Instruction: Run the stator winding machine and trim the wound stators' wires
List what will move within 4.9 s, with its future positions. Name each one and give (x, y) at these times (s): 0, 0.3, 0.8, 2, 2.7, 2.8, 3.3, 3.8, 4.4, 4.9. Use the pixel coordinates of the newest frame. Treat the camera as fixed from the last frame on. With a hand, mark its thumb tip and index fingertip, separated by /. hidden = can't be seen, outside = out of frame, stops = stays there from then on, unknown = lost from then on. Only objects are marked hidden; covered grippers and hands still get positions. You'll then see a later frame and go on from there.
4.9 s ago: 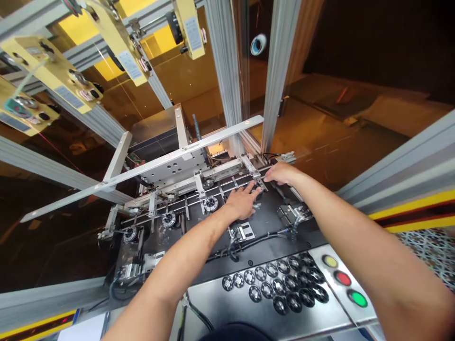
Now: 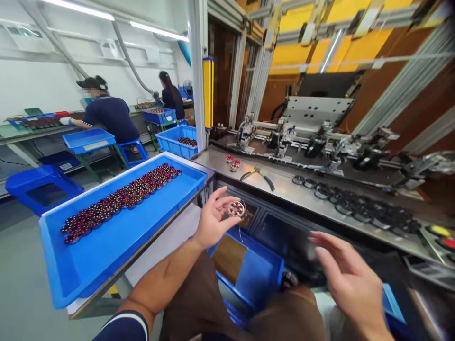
copper-wound stator: (236, 208) (264, 263) (275, 276) (275, 280) (275, 279) (272, 277) (276, 291) (279, 296) (275, 285) (280, 295)
left hand: (240, 217)/(225, 188) (263, 279)/(258, 236) (283, 302)/(270, 241) (277, 309)/(267, 238) (277, 323)/(281, 271) (281, 323)/(278, 270) (290, 319)/(283, 280) (291, 322)/(290, 285) (287, 316)/(284, 276) (293, 324)/(292, 284)
right hand: (308, 253)/(304, 240) (271, 265)/(275, 286) (291, 312)/(283, 312) (297, 328)/(298, 326) (290, 297)/(293, 312) (287, 298)/(291, 312) (295, 294)/(293, 305) (296, 302)/(298, 307) (291, 312)/(293, 306) (300, 313)/(300, 316)

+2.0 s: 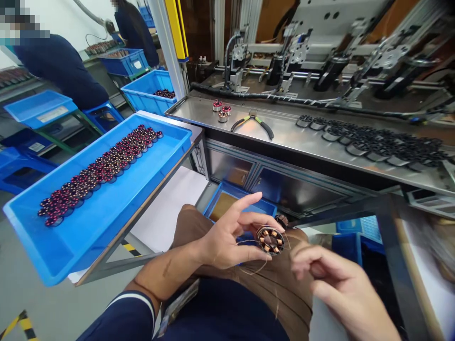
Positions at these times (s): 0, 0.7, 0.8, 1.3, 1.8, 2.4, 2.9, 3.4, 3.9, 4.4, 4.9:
copper-wound stator: (270, 241) (270, 237) (266, 235) (271, 248) (275, 253) (270, 243) (276, 252) (274, 255) (276, 256) (285, 271) (290, 267)
left hand: (272, 268)/(261, 196) (272, 286)/(277, 228) (277, 283)/(274, 227) (285, 275)/(280, 238) (287, 277)/(288, 244) (283, 273)/(281, 234) (289, 280)/(290, 242) (276, 280)/(289, 245) (285, 283)/(293, 246) (301, 306)/(299, 269) (311, 318)/(299, 256)
right hand: (294, 282)/(293, 276) (287, 253)/(290, 266) (283, 254)/(286, 266) (292, 248)/(289, 258) (293, 256)/(296, 262) (286, 264)/(289, 259) (297, 265)/(297, 270) (297, 275)/(299, 274) (294, 285)/(301, 286) (295, 290)/(293, 295) (306, 283)/(304, 282)

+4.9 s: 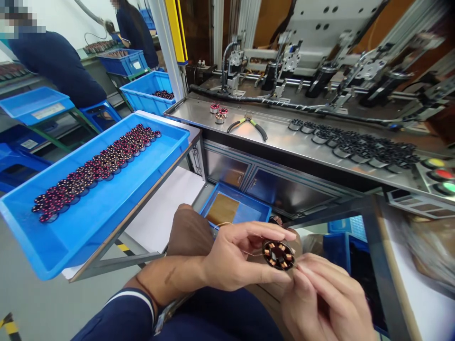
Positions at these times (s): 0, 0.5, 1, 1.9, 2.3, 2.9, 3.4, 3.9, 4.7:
copper-wound stator: (278, 255) (278, 247) (281, 244) (281, 252) (279, 254) (272, 240) (269, 243) (277, 251) (273, 244)
left hand: (295, 297)/(286, 244) (278, 269)/(283, 240) (269, 261)/(279, 250) (289, 285)/(279, 237) (277, 271)/(282, 244) (270, 239)/(275, 241) (266, 264)/(265, 239) (271, 246)/(286, 277) (273, 270)/(276, 237)
right hand: (293, 270)/(290, 269) (293, 258)/(292, 257) (298, 250)/(294, 256) (294, 251)/(288, 261) (293, 252)/(290, 257) (286, 259)/(295, 236) (291, 258)/(282, 254) (304, 264)/(296, 261) (311, 261)/(304, 261)

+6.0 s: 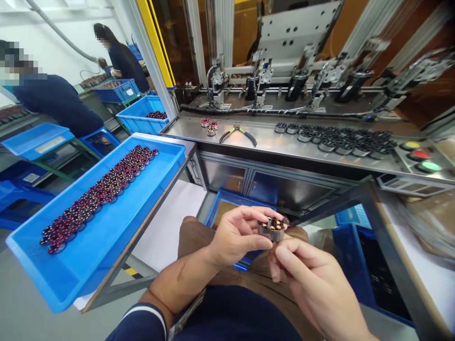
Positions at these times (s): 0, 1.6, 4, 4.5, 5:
copper-wound stator: (272, 229) (272, 242) (227, 211) (232, 224) (234, 225)
green-handled wire cutters: (237, 133) (237, 133) hidden (259, 261) (259, 262)
left hand: (275, 251)/(264, 224) (279, 258)/(291, 231) (233, 221)/(232, 202) (240, 236)/(238, 214) (242, 238)/(239, 216)

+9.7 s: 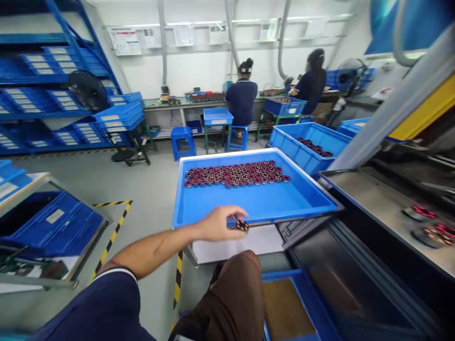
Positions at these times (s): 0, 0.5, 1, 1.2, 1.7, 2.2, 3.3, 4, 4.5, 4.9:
copper-wound stator: (242, 225) (218, 186) hidden hidden hidden hidden hidden hidden hidden hidden
red-wound stator: (417, 213) (417, 213) (417, 213) (417, 213) (417, 213) (426, 191) outside outside outside hidden
left hand: (242, 236)/(247, 219) (223, 189)/(223, 184) (246, 184)/(246, 178) (331, 192)/(331, 182) (440, 201)/(429, 194) outside unknown

